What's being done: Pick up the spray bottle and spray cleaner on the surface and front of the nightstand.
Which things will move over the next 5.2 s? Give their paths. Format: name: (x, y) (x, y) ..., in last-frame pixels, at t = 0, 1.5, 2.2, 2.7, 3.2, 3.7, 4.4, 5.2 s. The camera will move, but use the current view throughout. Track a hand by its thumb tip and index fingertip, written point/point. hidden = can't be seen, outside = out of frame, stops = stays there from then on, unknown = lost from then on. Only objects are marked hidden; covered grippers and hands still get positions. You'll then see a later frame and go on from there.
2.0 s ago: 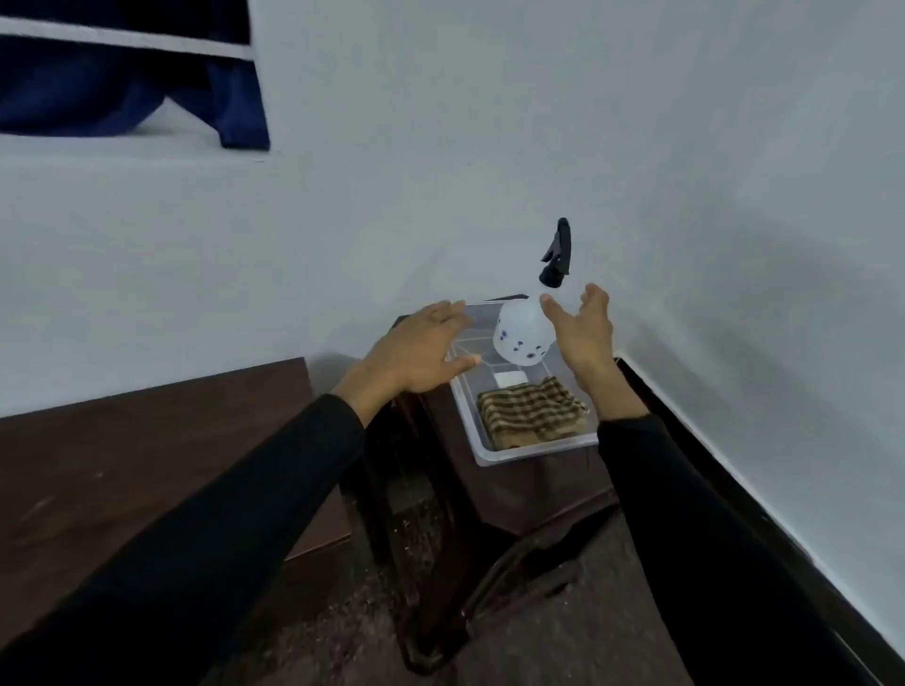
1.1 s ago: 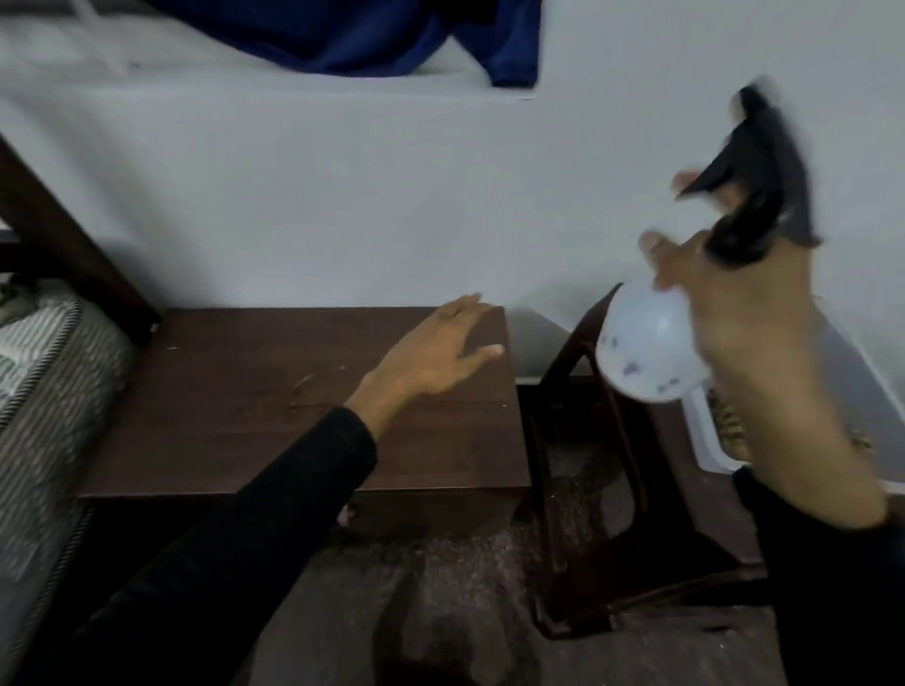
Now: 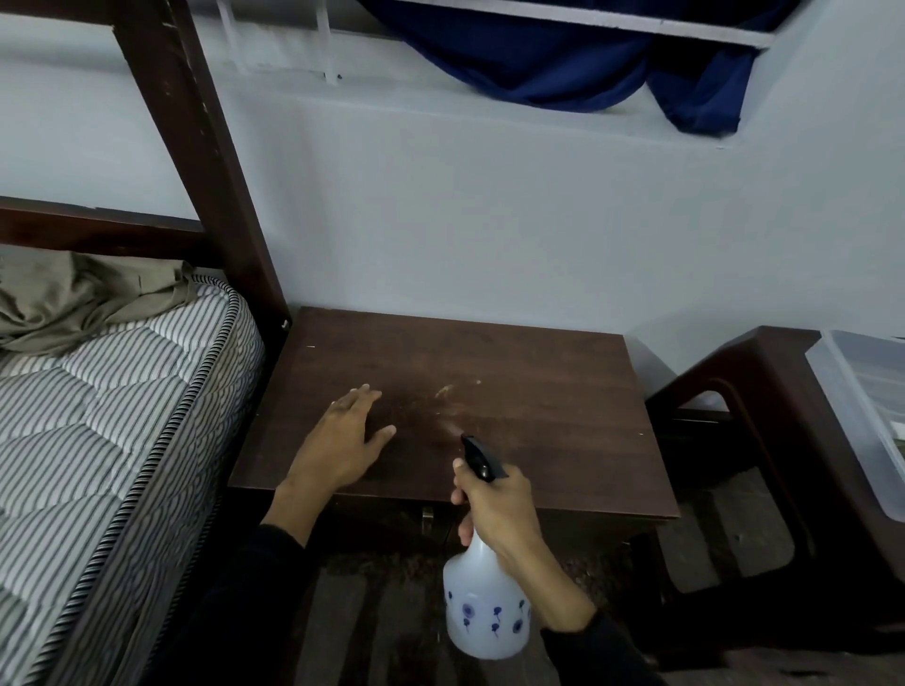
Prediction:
white spray bottle with black trigger: (486, 580) (646, 658) (412, 617) (358, 583) (342, 512) (348, 599) (450, 601) (451, 657)
left hand: (391, 427)/(377, 388) (528, 465)/(514, 412) (321, 461)/(295, 411) (287, 460)/(257, 414) (290, 438)/(266, 394) (275, 463)/(258, 418) (386, 462)/(375, 409) (362, 487)/(352, 430)
right hand: (457, 461)/(456, 483) (610, 522)/(615, 548) (383, 490)/(394, 511) (322, 458)/(329, 485) (307, 400)/(317, 425) (313, 483)/(323, 505) (442, 476)/(437, 512) (436, 529)/(442, 557)

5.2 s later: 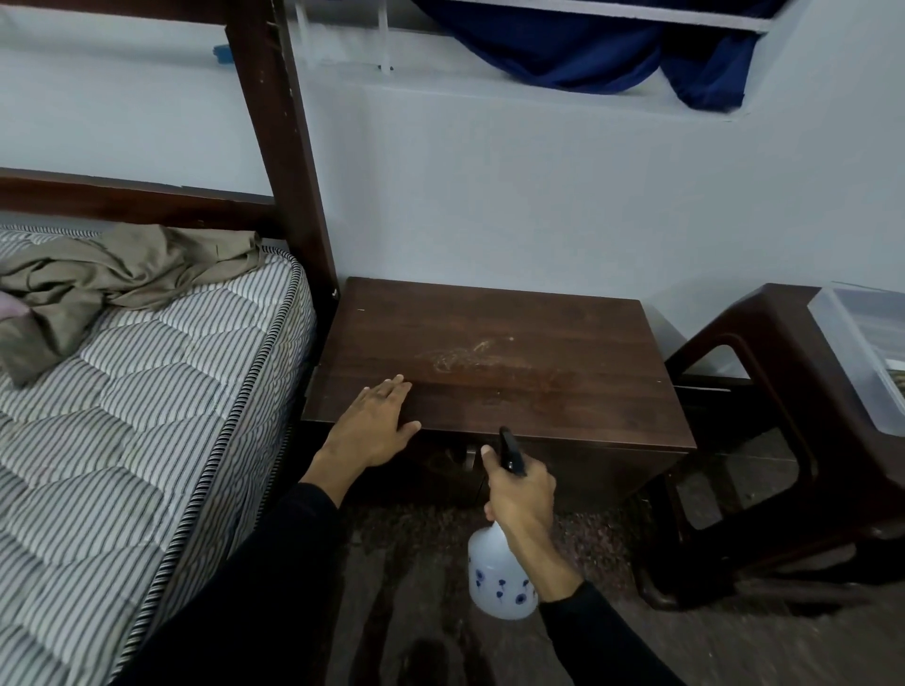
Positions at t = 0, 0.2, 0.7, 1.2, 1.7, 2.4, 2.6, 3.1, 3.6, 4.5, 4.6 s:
white spray bottle with black trigger: (502, 552) (522, 558) (538, 590) (449, 601) (419, 674) (402, 646) (439, 643) (450, 627) (511, 634) (551, 642) (557, 654)
left hand: (418, 419)/(405, 373) (439, 418)/(429, 371) (460, 448)/(459, 400) (372, 493)/(376, 437) (299, 467)/(325, 412) (346, 514)/(357, 460) (366, 513)/(376, 459) (375, 513)/(378, 459) (447, 511)/(459, 463) (468, 526)/(476, 476) (467, 528)/(475, 479)
right hand: (484, 449)/(491, 472) (503, 454)/(506, 480) (525, 515)/(518, 507) (444, 528)/(436, 528) (394, 561)/(399, 585) (405, 539)/(410, 566) (433, 536)/(436, 567) (439, 534)/(444, 559) (505, 532)/(506, 564) (550, 549)/(554, 574) (559, 556)/(565, 582)

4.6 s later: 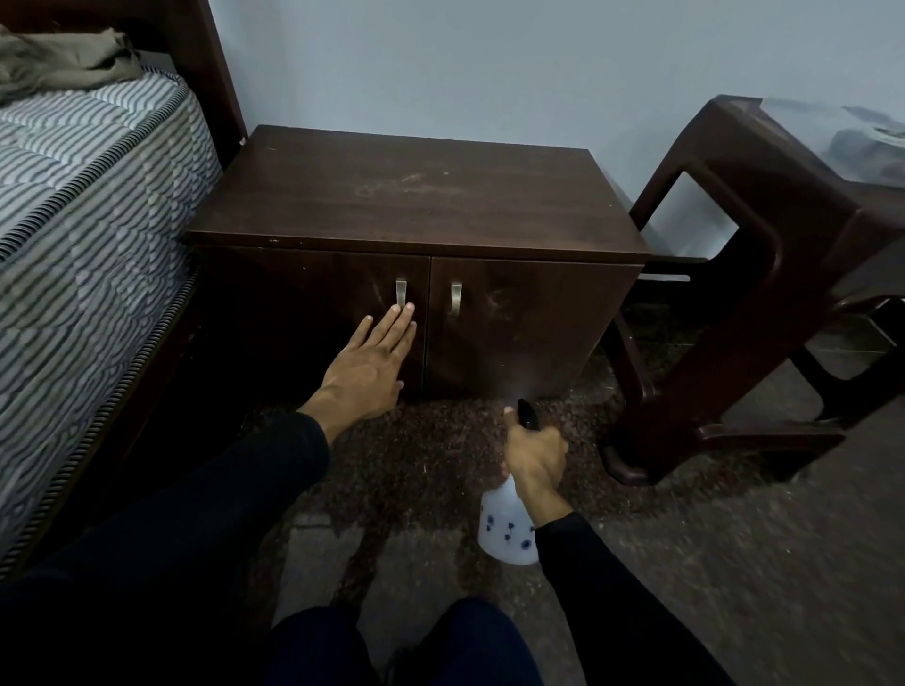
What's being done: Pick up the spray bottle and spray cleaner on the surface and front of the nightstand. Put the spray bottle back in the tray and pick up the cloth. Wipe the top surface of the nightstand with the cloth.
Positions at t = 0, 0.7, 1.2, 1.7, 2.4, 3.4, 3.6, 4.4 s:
white spray bottle with black trigger: (512, 504) (394, 491) (403, 466) (561, 315) outside (888, 150) stops
yellow-green checked cloth: outside outside outside outside outside outside outside (544, 76)
left hand: (403, 376)/(408, 317) (244, 363)/(247, 300) (317, 364)/(318, 291) (494, 230)/(489, 174) outside (883, 142)/(866, 136) (901, 107)/outside (541, 59)/(540, 81)
right hand: (510, 404)/(521, 438) (344, 397)/(351, 422) (374, 363)/(377, 396) (603, 153)/(585, 193) outside (899, 158)/outside outside (568, 82)/(550, 90)

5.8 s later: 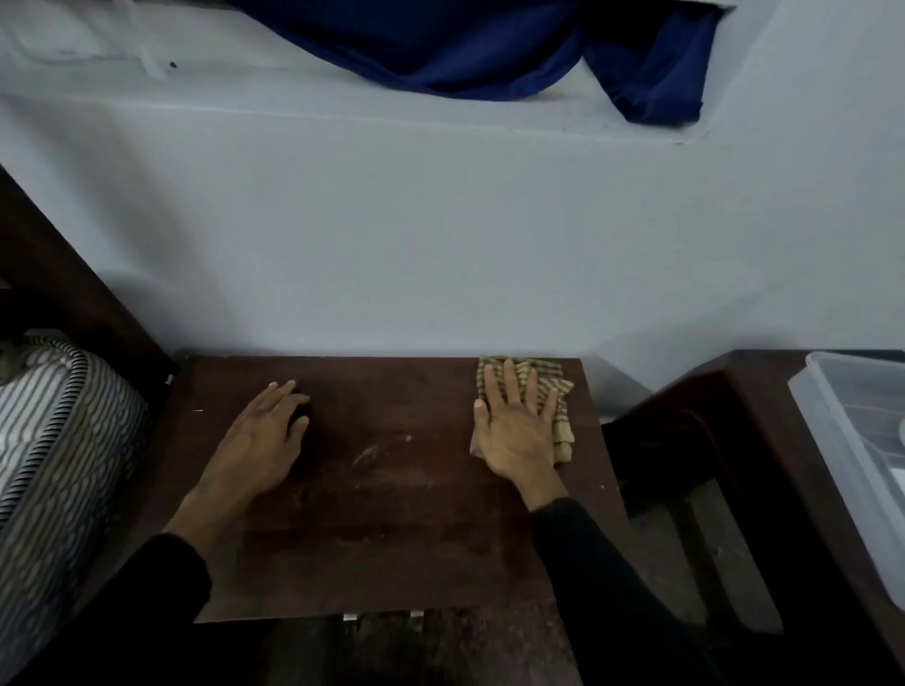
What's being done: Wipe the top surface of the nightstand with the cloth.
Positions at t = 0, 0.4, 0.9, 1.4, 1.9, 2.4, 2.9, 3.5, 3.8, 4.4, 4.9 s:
yellow-green checked cloth: (523, 409) (511, 390) (409, 402) (315, 407) (252, 397) (223, 439) (210, 502) (246, 529) (343, 525) (416, 433) (422, 464)
left hand: (300, 418)/(302, 398) (301, 394)/(305, 370) (235, 409)/(240, 385) (155, 440)/(160, 416) (109, 498)/(124, 461) (94, 554)/(110, 518) (90, 617)/(78, 570) outside/(19, 598) (147, 680)/(117, 571) (207, 605)/(153, 513) (211, 603)/(152, 508)
right hand: (483, 399)/(495, 366) (473, 372)/(487, 343) (376, 399)/(378, 364) (270, 413)/(270, 376) (199, 406)/(191, 373) (160, 466)/(154, 424) (151, 553)/(136, 508) (172, 555)/(157, 508) (288, 547)/(283, 495) (370, 426)/(385, 389) (359, 460)/(365, 417)

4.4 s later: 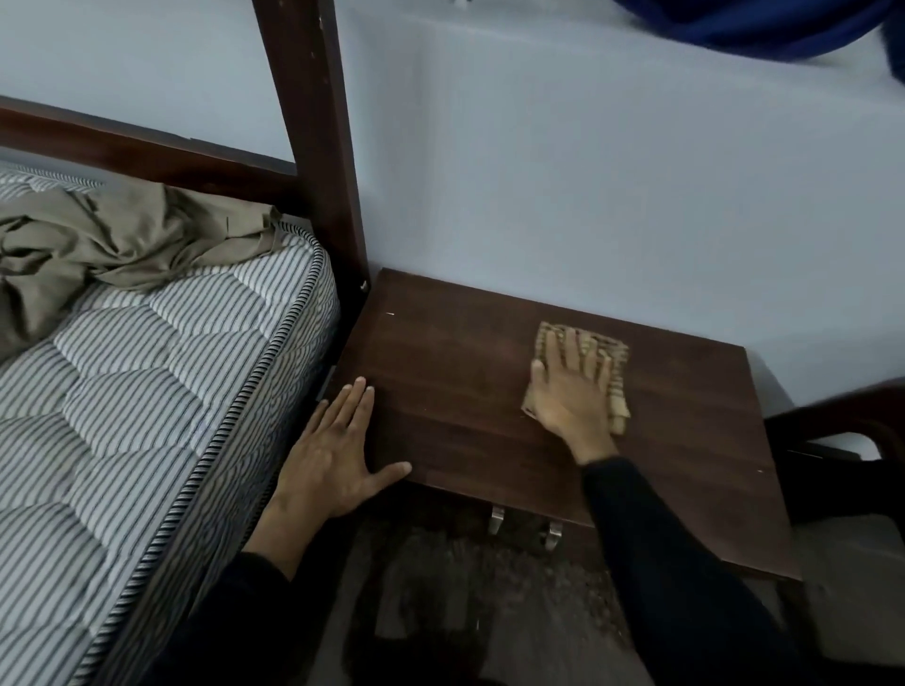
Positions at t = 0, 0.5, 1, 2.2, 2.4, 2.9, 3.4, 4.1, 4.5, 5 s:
yellow-green checked cloth: (578, 376) (582, 404) (657, 437) (591, 392) (513, 391) (407, 392) (426, 418) (718, 444) (758, 528) (543, 436)
left hand: (410, 462)/(364, 383) (414, 461)/(364, 378) (462, 467)/(419, 367) (484, 458)/(424, 356) (431, 454)/(370, 355) (377, 485)/(311, 390) (346, 437)/(329, 384) (605, 450)/(584, 386) (640, 477)/(615, 412) (392, 454)/(340, 393)
right hand: (541, 358)/(555, 330) (531, 385)/(537, 349) (622, 413)/(631, 378) (550, 378)/(568, 345) (471, 385)/(483, 347) (402, 413)/(367, 382) (393, 443)/(370, 405) (693, 450)/(676, 409) (714, 509)/(723, 471) (497, 420)/(514, 385)

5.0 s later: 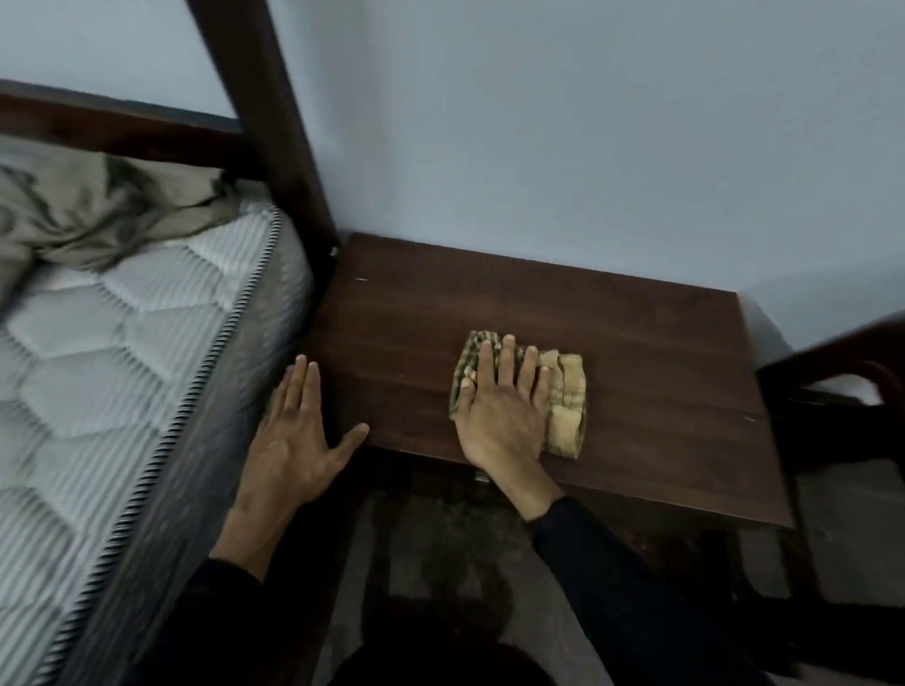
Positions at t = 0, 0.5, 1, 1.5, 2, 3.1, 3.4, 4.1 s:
yellow-green checked cloth: (520, 395) (359, 378) (583, 394) (716, 343) (600, 432) (347, 383) (464, 307) (709, 460)
left hand: (364, 422)/(307, 364) (312, 446)/(258, 379) (476, 415)/(443, 345) (625, 401)/(592, 331) (444, 455)/(416, 410) (301, 506)/(260, 445) (375, 440)/(331, 384) (548, 420)/(508, 348)
right hand: (471, 381)/(490, 345) (324, 409)/(304, 376) (549, 409)/(536, 368) (692, 347)/(693, 317) (558, 448)/(540, 405) (324, 407)/(306, 372) (428, 319)/(424, 284) (646, 465)/(647, 420)

